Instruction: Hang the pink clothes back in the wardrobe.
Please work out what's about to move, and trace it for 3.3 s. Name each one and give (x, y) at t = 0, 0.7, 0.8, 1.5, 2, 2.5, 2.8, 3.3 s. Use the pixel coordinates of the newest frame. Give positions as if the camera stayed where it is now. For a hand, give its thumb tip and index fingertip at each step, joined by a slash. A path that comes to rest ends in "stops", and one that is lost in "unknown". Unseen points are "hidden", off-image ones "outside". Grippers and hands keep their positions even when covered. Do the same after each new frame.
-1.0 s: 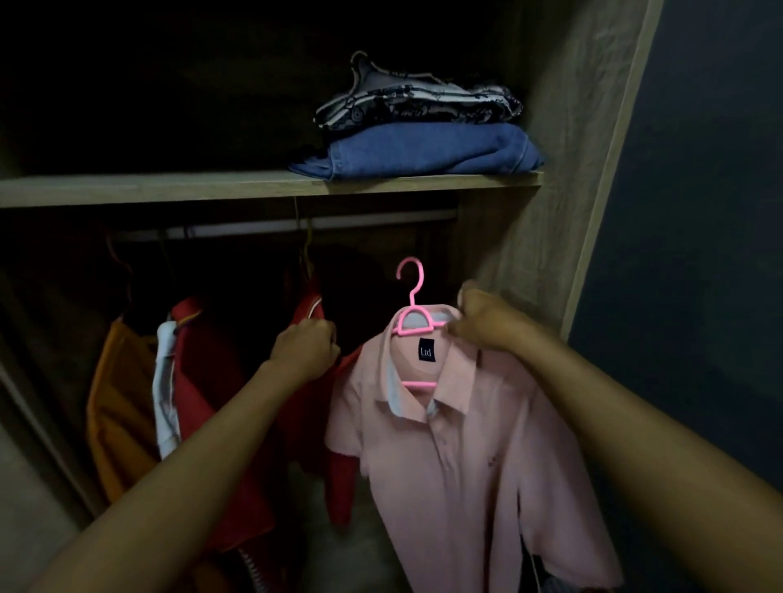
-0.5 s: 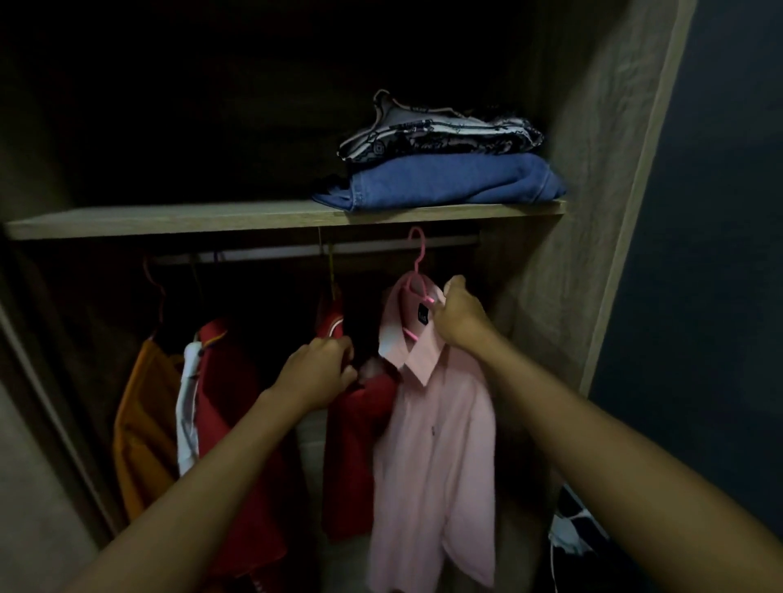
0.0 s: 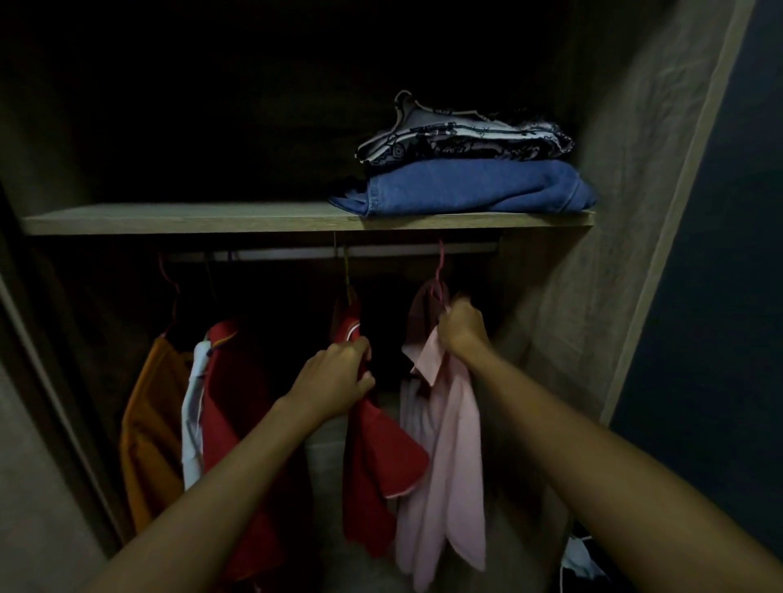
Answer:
pink collared shirt on a pink hanger: (443, 428) (416, 432) (416, 432) (416, 432) (416, 432) (416, 432) hidden hidden
wooden sliding wardrobe door: (34, 495) (34, 495) (34, 495) outside outside (193, 467) (315, 450) (405, 440)
left hand: (371, 373)/(367, 356) (210, 335)/(179, 292) (129, 352)/(76, 304) (20, 416)/outside (112, 420)/(48, 375) (298, 431)/(254, 389) (403, 432)/(371, 388) (486, 421)/(458, 377)
right hand: (445, 313)/(454, 311) (299, 351)/(305, 355) (235, 407)/(243, 416) outside outside (367, 592)/outside (455, 577)/outside (518, 563)/outside

